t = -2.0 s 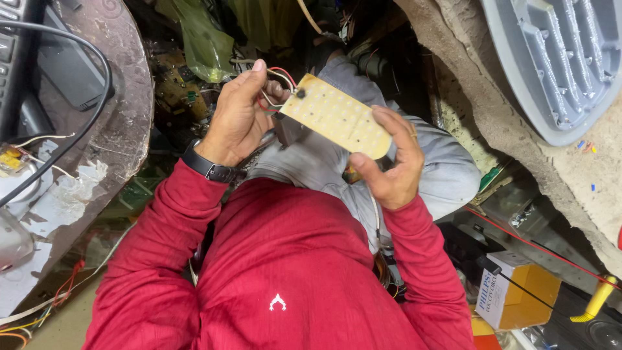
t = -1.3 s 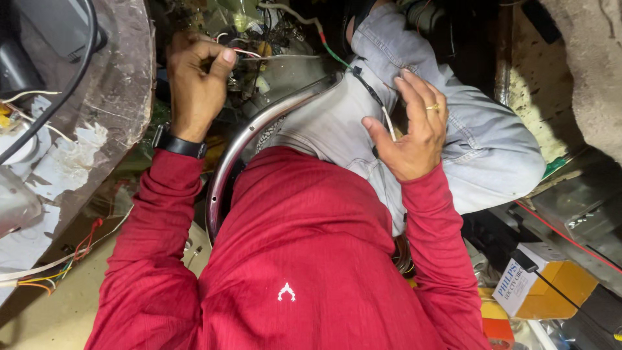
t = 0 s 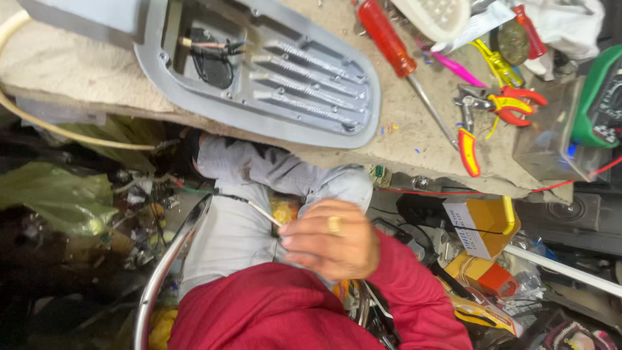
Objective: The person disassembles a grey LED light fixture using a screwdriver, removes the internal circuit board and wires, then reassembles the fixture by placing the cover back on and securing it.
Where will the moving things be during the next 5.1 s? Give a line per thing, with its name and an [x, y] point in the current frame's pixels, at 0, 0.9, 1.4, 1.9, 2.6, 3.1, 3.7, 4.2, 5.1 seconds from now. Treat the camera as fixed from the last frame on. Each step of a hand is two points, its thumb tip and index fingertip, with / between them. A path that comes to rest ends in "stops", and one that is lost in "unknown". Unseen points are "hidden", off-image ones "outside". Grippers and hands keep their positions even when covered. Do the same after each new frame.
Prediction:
white lens cover: [432, 12] outside outside [289, 2] [297, 23] [298, 58] [289, 69] [291, 67] [276, 76]
grey light fixture housing: [243, 70] [243, 70] [243, 70] [243, 27] [269, 19] [280, 49] [269, 57] [275, 53] [270, 58]
left hand: [58, 229]/[59, 228] [113, 202]/[113, 192] [228, 139]/[201, 86] [272, 112]/[208, 33] [288, 130]/[217, 40] [222, 126]/[210, 104] [207, 34]/outside [212, 78]/[175, 24] [185, 82]/[168, 27]
right hand: [291, 260]/[294, 244] outside [421, 80]/[366, 23] [390, 59]/[343, 21] [373, 84]/[345, 22] [336, 142]/[359, 46] [327, 149]/[355, 45] [322, 150]/[353, 50] [318, 151]/[351, 51]

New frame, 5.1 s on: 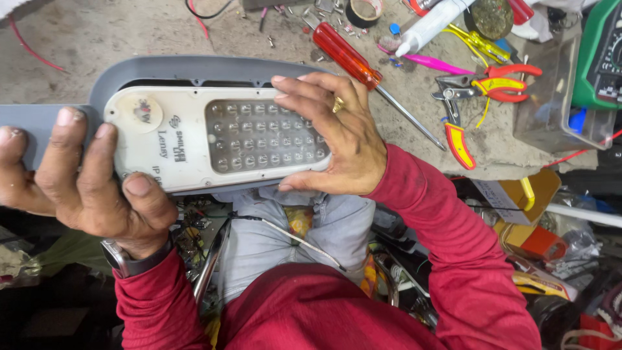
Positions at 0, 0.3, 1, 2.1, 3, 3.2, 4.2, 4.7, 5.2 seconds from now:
white lens cover: [220, 136] [219, 124] [218, 133] [217, 122] [223, 125] [217, 128] [226, 144] [229, 138] [232, 132]
grey light fixture housing: [204, 126] [205, 116] [201, 124] [200, 121] [207, 122] [201, 124] [214, 137] [217, 133] [220, 130]
left hand: [134, 176]/[106, 126] [125, 154]/[108, 109] [131, 183]/[94, 122] [184, 185]/[99, 124] [167, 173]/[98, 124] [162, 178]/[90, 119] unknown
right hand: [286, 189]/[281, 96] [284, 185]/[279, 96] [279, 187]/[287, 85] [280, 178]/[283, 86] [293, 167]/[298, 72] [291, 171]/[298, 72] [271, 186]/[304, 93] [249, 221]/[278, 138] [287, 154]/[336, 71]

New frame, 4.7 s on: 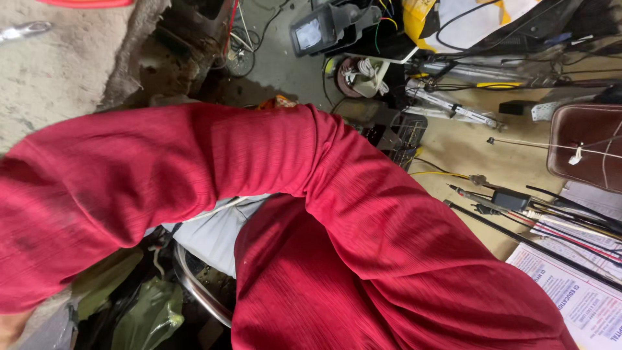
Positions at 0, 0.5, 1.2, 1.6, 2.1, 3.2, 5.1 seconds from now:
right hand: [111, 309]/outside outside outside outside outside unknown

